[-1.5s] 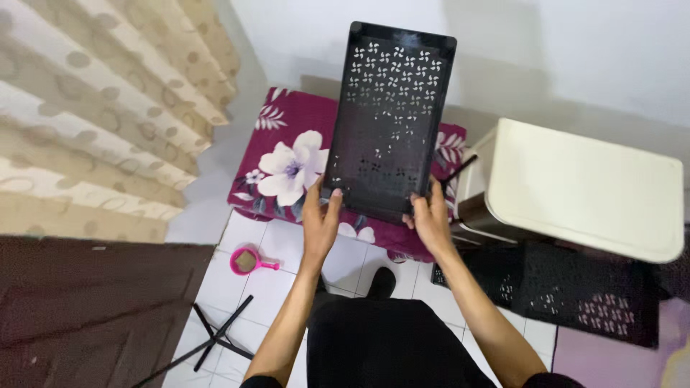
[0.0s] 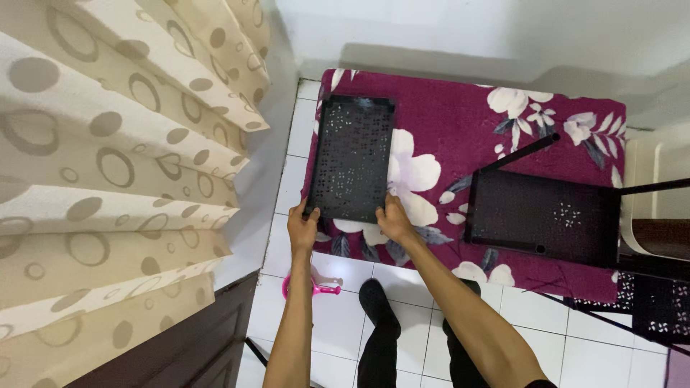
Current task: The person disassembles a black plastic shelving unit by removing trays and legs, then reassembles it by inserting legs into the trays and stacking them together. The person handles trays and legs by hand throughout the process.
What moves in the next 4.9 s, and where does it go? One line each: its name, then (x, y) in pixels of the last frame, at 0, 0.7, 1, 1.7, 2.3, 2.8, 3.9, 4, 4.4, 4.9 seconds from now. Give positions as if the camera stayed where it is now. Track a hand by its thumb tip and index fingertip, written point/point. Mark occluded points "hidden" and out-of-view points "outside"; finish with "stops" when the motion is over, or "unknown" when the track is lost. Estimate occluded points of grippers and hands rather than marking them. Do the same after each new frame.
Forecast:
black perforated plastic tray: (351, 158) (367, 170) stops
black perforated tray with legs: (544, 217) (544, 217) (538, 223) (501, 181) (486, 182) (504, 193) (512, 204) (515, 203) (567, 179) (618, 182)
black plastic tube leg: (507, 244) (507, 244) (536, 260) outside (628, 264) (681, 297) (652, 296) (660, 296) outside outside
black plastic tube leg: (520, 153) (520, 153) (520, 153) outside outside outside outside outside outside outside
left hand: (317, 210)/(308, 197) (378, 234)/(373, 226) (449, 259)/(442, 240) (565, 249)/(532, 217) (572, 274)/(544, 251) (589, 248)/(576, 209) (589, 259)/(592, 200) (596, 258)/(596, 193) (655, 232)/(678, 154) outside
right hand: (378, 207)/(384, 193) (500, 256)/(510, 228) (528, 266)/(527, 250) outside outside (641, 300)/(628, 274) (573, 299)/(573, 282) (577, 297)/(574, 279) (651, 294)/(672, 274) (689, 315)/(686, 303)

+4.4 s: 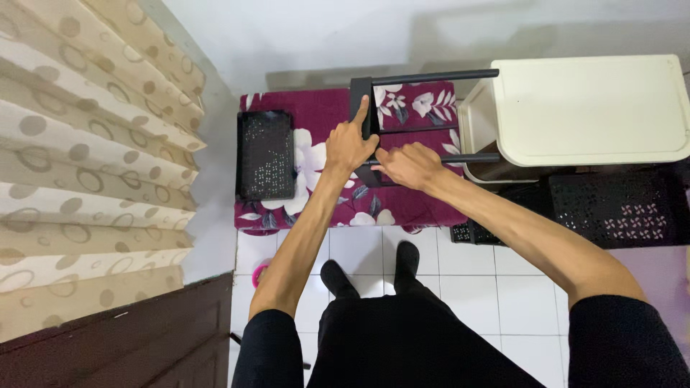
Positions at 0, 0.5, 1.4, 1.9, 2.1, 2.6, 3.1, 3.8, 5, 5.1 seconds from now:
black perforated tray with legs: (364, 129) (371, 120) (360, 111) (369, 153) (371, 152) (346, 143) (369, 143) (375, 148) stops
black plastic tube leg: (440, 158) (433, 164) (458, 149) (463, 147) (466, 167) (484, 153) (436, 138) (407, 160) (237, 172) (243, 162)
black plastic tube leg: (401, 194) (401, 194) (419, 208) (427, 215) (422, 214) (408, 186) stops
black plastic tube leg: (436, 77) (457, 74) (445, 45) (434, 73) (449, 78) (394, 66) (433, 102) stops
left hand: (375, 139)/(364, 93) (378, 137)/(375, 86) (383, 126)/(361, 81) (386, 187)/(379, 156) (384, 192)/(383, 163) (364, 177)/(355, 155) (379, 186)/(382, 168) (392, 184)/(391, 172) (216, 195)/(211, 185) (227, 193)/(224, 188)
right hand: (375, 171)/(392, 161) (373, 170)/(391, 171) (385, 170)/(398, 154) (389, 175)/(411, 164) (389, 180)/(417, 180) (424, 163)/(441, 155) (422, 134)/(418, 130) (412, 127)/(400, 124) (279, 159)/(271, 151) (274, 147)/(272, 133)

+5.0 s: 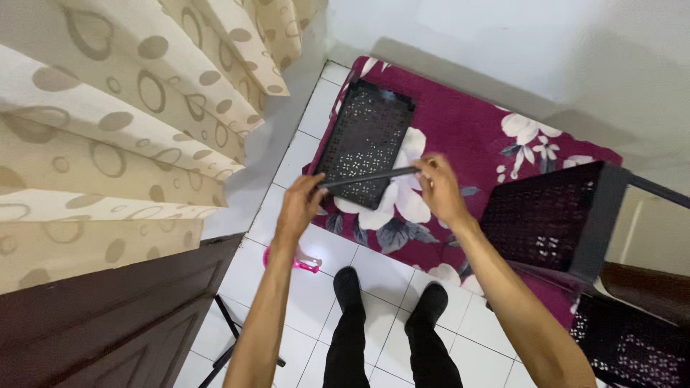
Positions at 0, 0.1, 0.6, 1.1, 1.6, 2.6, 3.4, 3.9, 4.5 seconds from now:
black perforated tray with legs: (552, 221) (552, 221) (552, 221) (552, 221) (552, 221) (556, 240) (591, 258) (593, 280) (553, 213)
black plastic tube leg: (369, 177) (375, 164) (373, 145) (374, 142) (387, 177) stops
black plastic tube leg: (591, 304) (591, 304) (591, 304) (591, 304) (591, 304) (644, 323) (683, 328) outside outside
black plastic tube leg: (663, 192) (663, 192) (663, 192) (663, 192) (663, 192) (666, 208) outside outside (642, 42)
left hand: (324, 191)/(322, 175) (333, 191)/(331, 180) (362, 191)/(348, 182) (347, 189)/(333, 175) (470, 232)/(464, 205) (618, 253)/(623, 194) (658, 314)/outside (686, 310)/outside (599, 173)/(578, 120)
right hand: (420, 176)/(415, 163) (415, 156)/(422, 137) (364, 166)/(368, 168) (365, 166)/(376, 160) (543, 266)/(543, 252) outside outside outside (617, 342)/(626, 326)

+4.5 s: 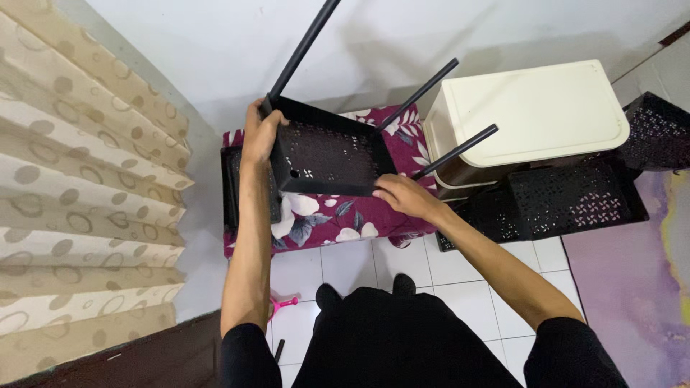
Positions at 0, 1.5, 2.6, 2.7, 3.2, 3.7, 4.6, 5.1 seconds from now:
black perforated tray with legs: (329, 151) (344, 182) (358, 213) (359, 210) (356, 180) (364, 171) (352, 181) (346, 180)
black plastic tube leg: (455, 152) (442, 167) (460, 179) (461, 172) (429, 197) (441, 179) (412, 203) (382, 197)
black plastic tube leg: (304, 45) (432, 227) (463, 253) (459, 251) (454, 119) (431, 70) (296, 141) (296, 141)
left hand: (283, 114)/(267, 97) (366, 223)/(361, 188) (372, 232)/(374, 203) (370, 230)/(368, 203) (383, 201)/(358, 173) (319, 197)/(312, 176) (338, 211)/(338, 207) (339, 211)/(337, 204)
right hand: (375, 197)/(377, 185) (388, 210)/(394, 201) (406, 218)/(424, 213) (405, 209)/(420, 197) (383, 215)/(386, 175) (425, 189)/(417, 164) (394, 203)/(391, 199) (364, 207)/(367, 200)

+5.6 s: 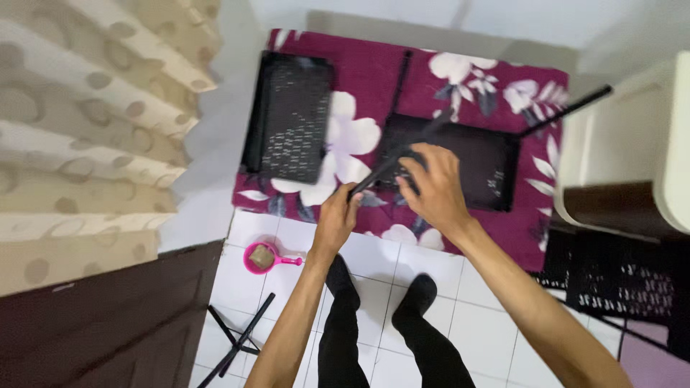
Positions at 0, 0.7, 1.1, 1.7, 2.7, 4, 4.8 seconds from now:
black perforated tray with legs: (451, 162) (451, 162) (451, 162) (451, 162) (443, 196) (568, 299) (569, 338)
black plastic tube leg: (401, 153) (290, 118) (278, 133) (277, 141) stops
black plastic tube leg: (400, 82) (400, 82) (400, 82) (400, 82) (415, 109) outside outside
left hand: (360, 193)/(356, 184) (255, 182)/(239, 172) (261, 177)/(253, 167) (287, 170)/(277, 153) (385, 168)/(357, 129) (599, 368)/outside (593, 386)/outside
right hand: (402, 182)/(404, 162) (283, 152)/(294, 157) (275, 157)/(285, 155) (296, 154)/(302, 145) (452, 255)/(442, 244) outside/(656, 296) (682, 315)/outside

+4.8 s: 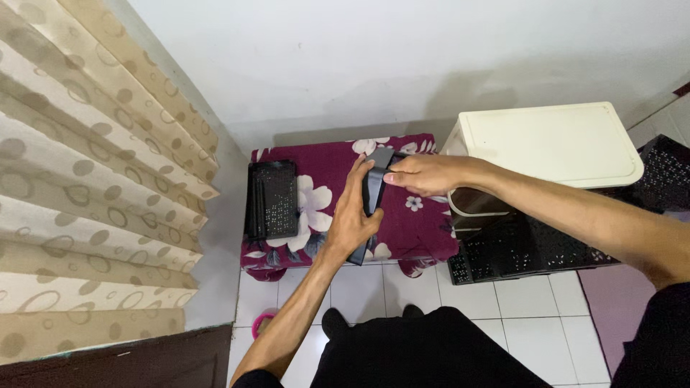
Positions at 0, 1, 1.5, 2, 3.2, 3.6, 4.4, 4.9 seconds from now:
black perforated tray with legs: (370, 203) (359, 193) (363, 177) (388, 193) (375, 224) stops
black plastic tube leg: (442, 178) (478, 174) (442, 232) (443, 222) (402, 234) (385, 225) (275, 217) (269, 223)
left hand: (377, 211)/(370, 161) (328, 195)/(301, 158) (318, 213)/(288, 194) (337, 216)/(332, 203) (351, 237)/(350, 227) (364, 234)/(361, 231) (257, 252)/(248, 253) (250, 253)/(247, 246)
right hand: (385, 177)/(411, 190) (410, 171)/(425, 165) (411, 189)/(423, 186) (426, 193)/(421, 185) (398, 234)/(403, 226) (383, 203)/(383, 206) (274, 233)/(281, 236) (269, 238)/(277, 238)

